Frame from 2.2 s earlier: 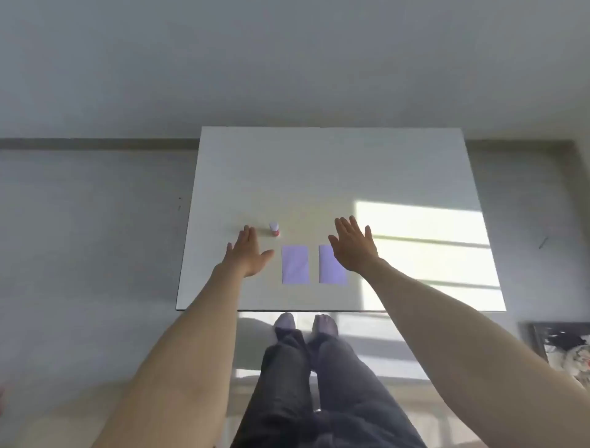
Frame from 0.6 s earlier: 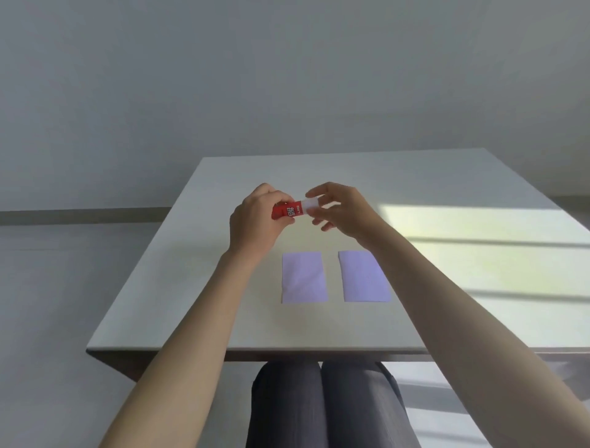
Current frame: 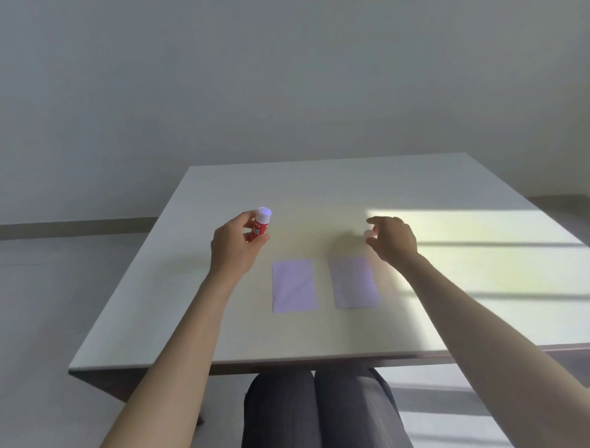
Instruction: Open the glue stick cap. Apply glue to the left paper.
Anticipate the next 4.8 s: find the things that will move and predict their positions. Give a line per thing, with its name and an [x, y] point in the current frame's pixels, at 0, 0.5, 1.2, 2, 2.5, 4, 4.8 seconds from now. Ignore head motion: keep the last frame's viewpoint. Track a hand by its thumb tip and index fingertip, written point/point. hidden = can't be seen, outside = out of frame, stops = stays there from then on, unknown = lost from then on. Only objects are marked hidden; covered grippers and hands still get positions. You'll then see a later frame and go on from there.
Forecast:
red glue stick: [259, 226] [283, 218] [300, 224] [324, 236] [289, 274] [325, 275] [333, 265]
left hand: [266, 234]/[263, 219] [288, 211]/[288, 217] [306, 221]/[307, 215] [275, 288]/[269, 244] [285, 296]/[260, 240] [280, 296]/[281, 262] [279, 295]/[280, 261]
right hand: [371, 232]/[369, 219] [299, 234]/[299, 220] [314, 230]/[318, 257] [327, 231]/[325, 233] [286, 276]/[286, 274] [326, 273]/[323, 278] [334, 261]/[330, 266]

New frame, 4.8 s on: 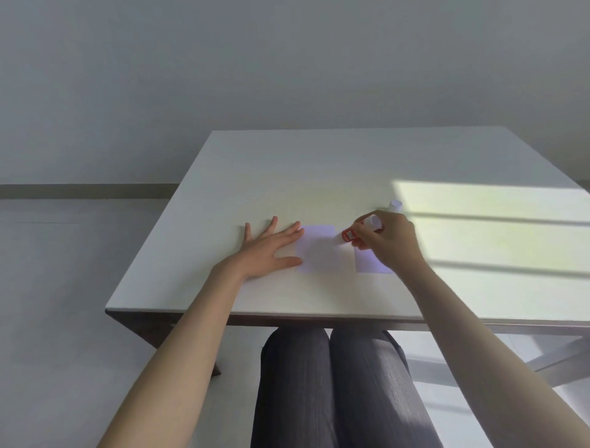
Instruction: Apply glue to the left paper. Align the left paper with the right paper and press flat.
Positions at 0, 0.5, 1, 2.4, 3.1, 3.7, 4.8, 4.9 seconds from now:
red glue stick: [358, 230] [326, 225] [286, 187] [287, 194] stops
purple paper sheet: [317, 248] [317, 248] [316, 248] [364, 216] [379, 244] [378, 248] [346, 249] [346, 249]
left hand: [301, 257]/[302, 225] [326, 230]/[330, 216] [287, 186]/[286, 197] [342, 229]/[340, 226] [364, 242]/[344, 228] [361, 248]/[347, 226] [339, 266]/[332, 222] [339, 267]/[331, 222]
right hand: [359, 226]/[355, 232] [332, 228]/[324, 230] [311, 275]/[304, 267] [391, 242]/[384, 246] [407, 258]/[407, 265] [402, 258]/[404, 237] [349, 237]/[353, 212] [333, 258]/[330, 226]

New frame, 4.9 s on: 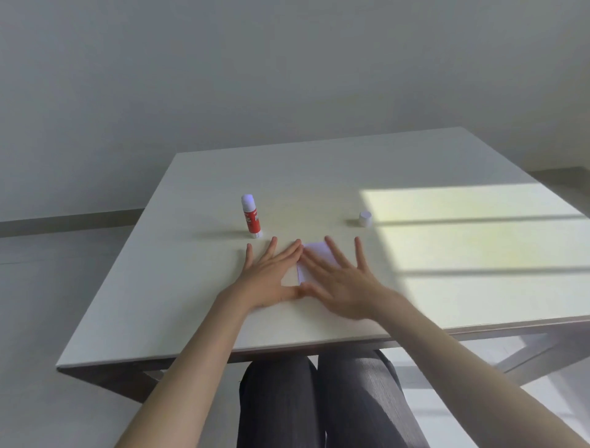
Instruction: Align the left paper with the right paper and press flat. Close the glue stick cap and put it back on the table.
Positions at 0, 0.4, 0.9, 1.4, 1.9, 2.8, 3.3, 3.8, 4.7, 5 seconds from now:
red glue stick: [252, 217] [252, 217] [252, 217] [252, 217] [251, 216] [302, 222] [297, 223] [297, 232] [277, 245] [281, 244]
white glue stick cap: [365, 219] [365, 219] [365, 219] [365, 219] [365, 219] [365, 219] [365, 219] [365, 219] [306, 227] [303, 234]
left hand: [311, 287]/[301, 240] [312, 288]/[302, 241] [312, 289]/[302, 241] [311, 287]/[300, 242] [265, 215]/[256, 221] [306, 216]/[309, 212] [304, 217]/[298, 217] [314, 218]/[294, 226] [301, 246]/[282, 239] [306, 246]/[286, 239]
right hand: [303, 280]/[299, 246] [297, 292]/[296, 251] [314, 316]/[307, 268] [326, 280]/[325, 244] [335, 270]/[344, 238] [307, 245]/[323, 231] [302, 253]/[318, 241] [291, 264]/[311, 254] [304, 233]/[302, 219] [296, 216]/[324, 236]

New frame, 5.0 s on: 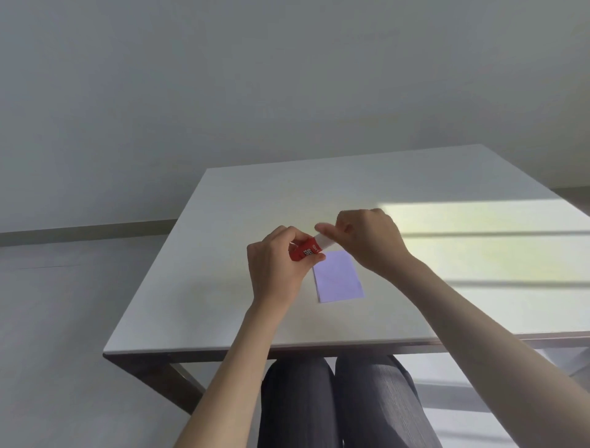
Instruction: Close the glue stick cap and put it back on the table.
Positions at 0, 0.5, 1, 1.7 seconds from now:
red glue stick: [304, 249] [306, 250] [285, 227] [285, 228]
white glue stick cap: [324, 240] [323, 235] [283, 209] [283, 214]
left hand: [327, 252]/[309, 245] [324, 255]/[307, 248] [297, 223]/[279, 224] [302, 237]/[272, 220]
right hand: [318, 225]/[344, 244] [314, 230]/[322, 232] [349, 226]/[348, 265] [352, 261]/[351, 267]

